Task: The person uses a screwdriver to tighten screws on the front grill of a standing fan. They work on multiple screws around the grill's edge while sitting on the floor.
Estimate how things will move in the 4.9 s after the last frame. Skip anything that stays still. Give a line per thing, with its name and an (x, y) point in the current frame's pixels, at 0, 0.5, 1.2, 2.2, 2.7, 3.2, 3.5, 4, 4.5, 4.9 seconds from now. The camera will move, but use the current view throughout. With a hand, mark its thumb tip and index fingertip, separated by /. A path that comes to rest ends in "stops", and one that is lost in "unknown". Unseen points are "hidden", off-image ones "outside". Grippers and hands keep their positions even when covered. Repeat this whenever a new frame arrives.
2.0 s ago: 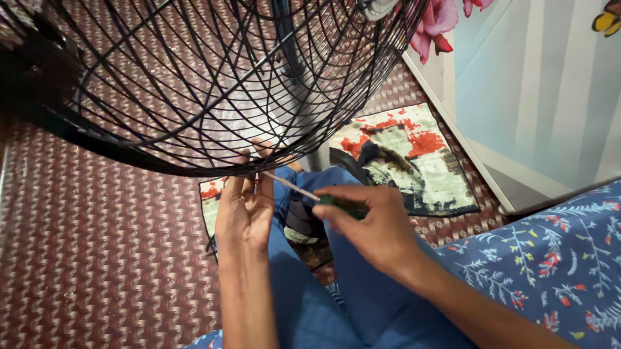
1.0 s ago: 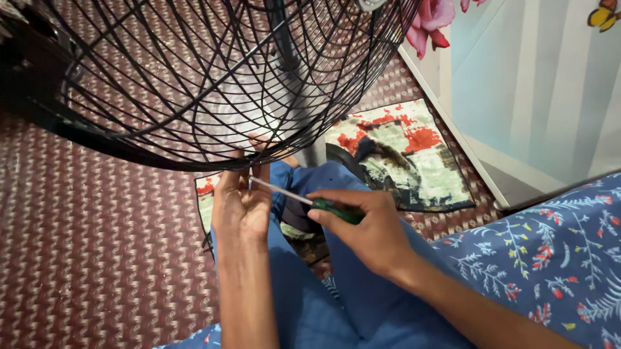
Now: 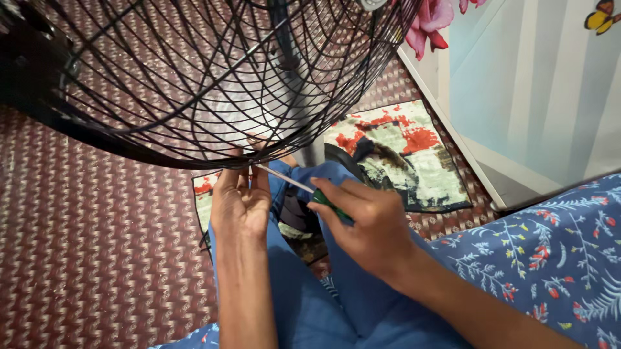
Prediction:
green-handled screwdriver: (317, 196) (319, 202) (318, 201) (313, 195) (311, 197) (313, 196) (305, 205) (303, 209) (307, 204) (311, 191)
left hand: (232, 154)/(233, 156) (231, 157)/(237, 151) (228, 166)/(236, 159) (263, 173)/(273, 164) (259, 169)/(267, 170) (267, 172)/(267, 176) (267, 172)/(277, 169) (262, 180)/(270, 174) (253, 172)/(266, 169) (253, 163)/(263, 163)
right hand: (313, 208)/(316, 184) (314, 218)/(313, 185) (316, 212)/(306, 196) (322, 208)/(306, 209) (322, 202)/(313, 213) (316, 208)/(321, 191) (317, 201)/(298, 216) (314, 201)/(302, 203) (317, 187)/(307, 197) (315, 205)/(313, 191)

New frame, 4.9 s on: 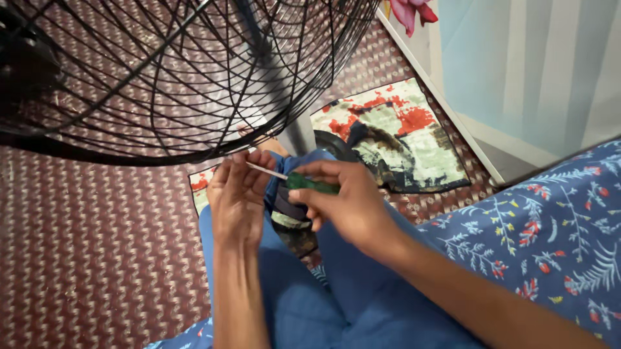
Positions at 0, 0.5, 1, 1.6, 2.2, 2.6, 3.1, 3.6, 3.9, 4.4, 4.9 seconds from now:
green-handled screwdriver: (294, 180) (288, 177) (284, 187) (290, 188) (297, 188) (297, 188) (299, 187) (300, 188) (297, 189) (299, 189) (293, 198)
left hand: (236, 156)/(247, 155) (245, 160)/(256, 159) (240, 165)/(253, 163) (250, 164)/(256, 169) (250, 164)/(255, 166) (249, 164)/(255, 162) (248, 164)/(256, 160) (246, 161)/(256, 158) (245, 160)/(253, 159) (248, 161)/(253, 171) (247, 164)/(255, 162)
right hand: (298, 195)/(296, 181) (295, 189)/(303, 170) (290, 203)/(293, 180) (286, 198)/(291, 174) (304, 202)/(301, 186) (297, 202)/(300, 177) (297, 203)/(298, 187) (302, 194)/(300, 202) (301, 196)/(299, 199) (295, 203)/(301, 180) (304, 185)/(292, 206)

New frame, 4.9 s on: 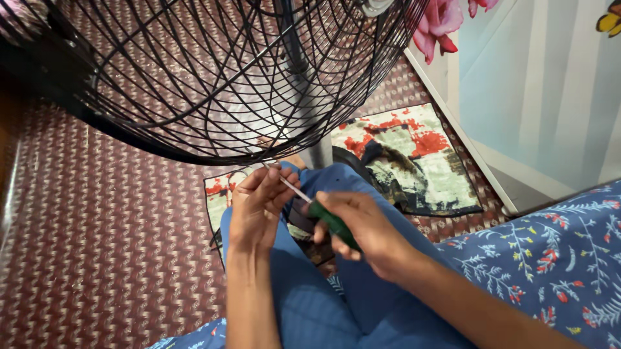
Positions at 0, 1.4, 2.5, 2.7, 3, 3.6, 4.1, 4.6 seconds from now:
green-handled screwdriver: (315, 207) (313, 199) (327, 201) stops
left hand: (272, 171)/(279, 170) (274, 167)/(284, 167) (278, 166)/(287, 166) stops
right hand: (327, 195)/(313, 215) (314, 205)/(312, 198) (323, 213)/(324, 191) stops

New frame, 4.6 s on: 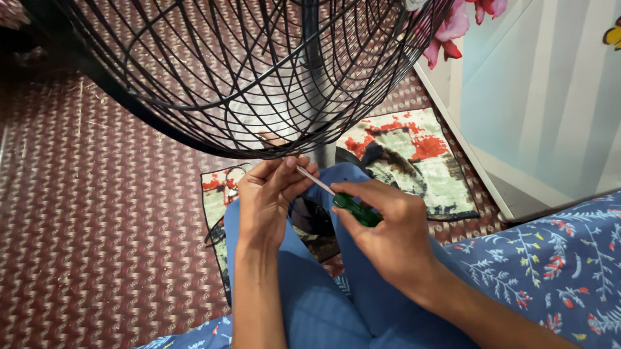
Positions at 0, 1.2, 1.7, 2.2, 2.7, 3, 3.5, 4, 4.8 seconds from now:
green-handled screwdriver: (340, 199) (330, 197) (331, 197) (324, 201) (328, 201) (328, 198) (331, 197) (331, 198) (329, 205)
left hand: (288, 159)/(296, 159) (284, 166)/(293, 161) (279, 164)/(290, 159) (266, 160)/(284, 159) (260, 161)/(271, 159) (259, 161)/(269, 157) (281, 165)/(290, 162) (282, 166)/(292, 163) (277, 168)/(287, 168)
right hand: (338, 209)/(338, 185) (335, 205)/(327, 200) (324, 208)/(332, 187) (322, 212)/(325, 202) (321, 219)/(326, 190) (327, 208)/(320, 196) (324, 209)/(327, 189) (330, 212)/(330, 195) (339, 192)/(320, 208)

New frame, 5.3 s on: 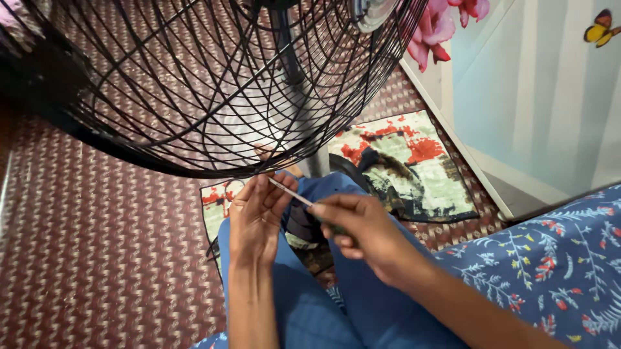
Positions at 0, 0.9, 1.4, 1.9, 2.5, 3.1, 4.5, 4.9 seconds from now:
left hand: (260, 178)/(273, 178) (279, 186)/(286, 180) (277, 181)/(284, 181) (275, 183)/(283, 176) (275, 181)/(279, 185) (266, 176)/(274, 176) stops
right hand: (322, 212)/(316, 219) (316, 206)/(307, 219) (319, 207)/(307, 221) (320, 205)/(310, 220) (307, 215)/(319, 196) (309, 211)/(292, 224) (313, 216)/(307, 220) (316, 222)/(302, 226)

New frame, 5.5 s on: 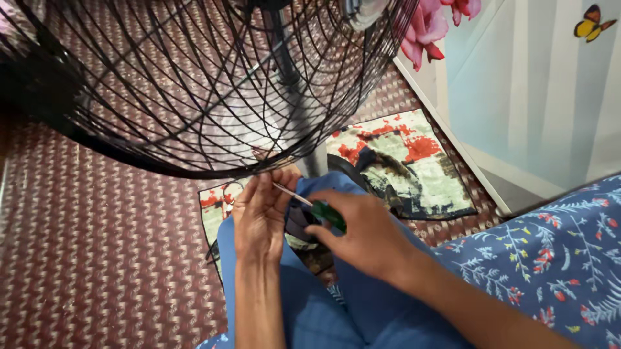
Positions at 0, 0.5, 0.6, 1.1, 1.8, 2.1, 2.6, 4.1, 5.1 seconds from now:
right hand: (308, 227)/(315, 203) (319, 220)/(307, 221) (320, 207)/(301, 221) (307, 209)/(298, 213) (314, 215)/(318, 213) (314, 214)/(313, 191) (316, 214)/(316, 192) (317, 220)/(318, 212) (313, 214)/(319, 229)

